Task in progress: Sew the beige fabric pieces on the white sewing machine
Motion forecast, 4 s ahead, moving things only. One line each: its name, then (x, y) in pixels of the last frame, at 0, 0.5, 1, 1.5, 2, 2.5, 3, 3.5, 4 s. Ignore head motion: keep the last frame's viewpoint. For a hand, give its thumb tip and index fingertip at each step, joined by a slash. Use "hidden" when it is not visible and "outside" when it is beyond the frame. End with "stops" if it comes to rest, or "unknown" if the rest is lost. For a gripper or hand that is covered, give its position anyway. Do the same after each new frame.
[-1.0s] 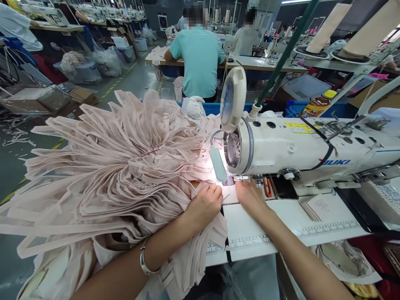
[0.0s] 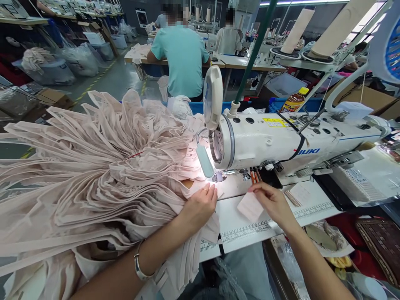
small beige fabric square: (250, 208) (230, 183) (221, 189) (222, 188) (219, 188) (223, 186) stops
long beige mesh fabric piece: (203, 186) (204, 181) (203, 181) (206, 183) (203, 180) (206, 179) (207, 179) (205, 178) (205, 175)
left hand: (212, 199)/(218, 192) (210, 193)/(215, 186) (208, 194)/(214, 187) (211, 199)/(219, 191) (210, 194)/(214, 195) (214, 193)/(218, 188) (214, 193)/(218, 188) (215, 192)/(218, 186) (213, 189)/(217, 187)
right hand: (257, 186)/(252, 189) (231, 188)/(234, 194) (222, 183)/(224, 188) (223, 181)/(225, 187) (223, 188)/(216, 184) (231, 184)/(217, 178) (233, 184)/(216, 177) (229, 182)/(217, 179) (229, 182)/(217, 178)

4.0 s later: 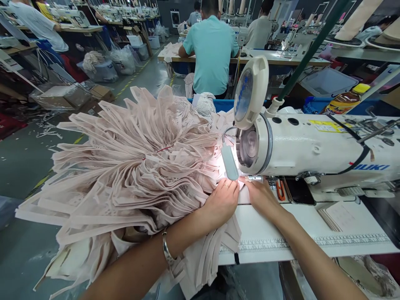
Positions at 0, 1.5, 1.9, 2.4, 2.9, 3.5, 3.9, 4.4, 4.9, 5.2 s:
small beige fabric square: (243, 188) (239, 188) (238, 188) (237, 187) (237, 188) (236, 187) (237, 186) (235, 182) hidden hidden
long beige mesh fabric piece: (224, 176) (225, 176) (225, 175) (224, 173) (223, 174) (223, 172) (223, 171) (223, 166) stops
left hand: (232, 192)/(236, 190) (228, 188)/(228, 194) (226, 188)/(226, 195) (225, 187)/(226, 195) (229, 191)/(229, 197) (228, 189)/(232, 190) (229, 188)/(234, 188) (231, 180)/(235, 182) (228, 180)/(230, 179) (225, 180)/(226, 185)
right hand: (249, 186)/(236, 181) (252, 188)/(239, 186) (252, 189)/(238, 187) (252, 189)/(239, 190) (251, 193)/(237, 193) (250, 192)/(234, 193) (251, 191)/(235, 190) (250, 188)/(235, 182) (253, 189)/(237, 178) (250, 185)/(239, 174)

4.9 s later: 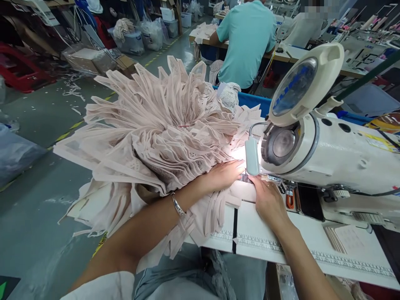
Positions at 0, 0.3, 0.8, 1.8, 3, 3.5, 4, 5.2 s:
long beige mesh fabric piece: hidden hidden hidden hidden (239, 197) (229, 188) (237, 187) (241, 216)
left hand: (239, 175)/(241, 175) (237, 174)/(236, 179) (239, 176)/(241, 174) (238, 176)/(239, 177) (228, 188)/(230, 187) (220, 224)/(220, 218) (217, 204)/(225, 199) (233, 204)/(247, 197)
right hand: (263, 190)/(248, 176) (260, 186)/(251, 173) (261, 186)/(249, 179) (258, 186)/(247, 177) (251, 185)/(245, 178) (236, 202)/(244, 206) (249, 199)/(251, 204) (216, 247)/(217, 249)

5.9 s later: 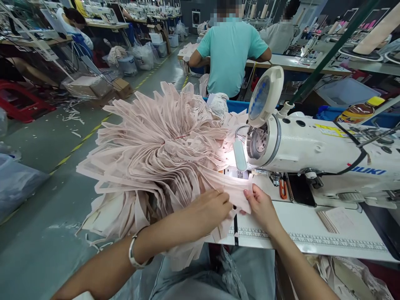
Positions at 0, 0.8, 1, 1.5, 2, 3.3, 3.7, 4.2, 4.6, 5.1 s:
small beige fabric square: hidden (336, 219) (335, 218) (340, 219) (252, 187) (244, 185) (245, 186) (246, 184) stops
long beige mesh fabric piece: (231, 188) (226, 174) (227, 175) (224, 173) (225, 173) (227, 178) (228, 177) (232, 175) stops
left hand: (223, 219)/(222, 217) (226, 188)/(228, 189) (229, 185)/(231, 190) (228, 185)/(235, 184) (230, 187)/(235, 184) (234, 190)/(240, 186) (236, 190)/(241, 187) (242, 191)/(244, 187) (241, 190)/(243, 187) (237, 189)/(241, 187)
right hand: (242, 189)/(242, 195) (334, 215)/(337, 219) (328, 215)/(337, 219) (344, 212)/(346, 224) (260, 183)/(259, 181) (247, 179)/(248, 184) (248, 184)/(242, 181) (253, 185)/(242, 178) (258, 186)/(242, 176) (257, 185)/(242, 175)

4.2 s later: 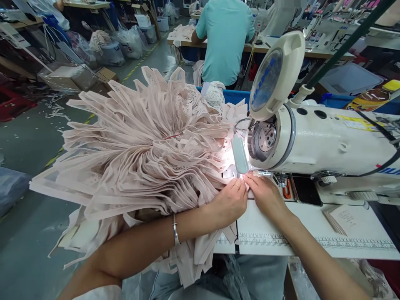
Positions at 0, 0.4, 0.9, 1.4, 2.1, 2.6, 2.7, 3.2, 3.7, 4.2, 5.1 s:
long beige mesh fabric piece: (231, 175) (230, 175) (230, 174) (228, 172) (227, 162) (230, 166) (229, 166) (230, 165) (229, 165) (228, 166) (226, 161)
left hand: (243, 194)/(244, 188) (241, 192)/(243, 188) (237, 190)/(241, 187) (237, 189)/(241, 184) (231, 180)/(231, 186) (231, 180)/(230, 185) (231, 180)/(231, 183) (238, 183)/(236, 188) (236, 183)/(236, 189) (232, 184)/(233, 188) (235, 178)/(234, 183)
right hand: (254, 185)/(241, 177) (259, 186)/(241, 175) (258, 184)/(241, 174) (256, 183)/(241, 175) (259, 184)/(243, 180) (257, 185)/(242, 179) (258, 184)/(244, 179) (260, 184)/(246, 185) (259, 186)/(246, 186) (255, 189)/(241, 192) (256, 186)/(241, 182)

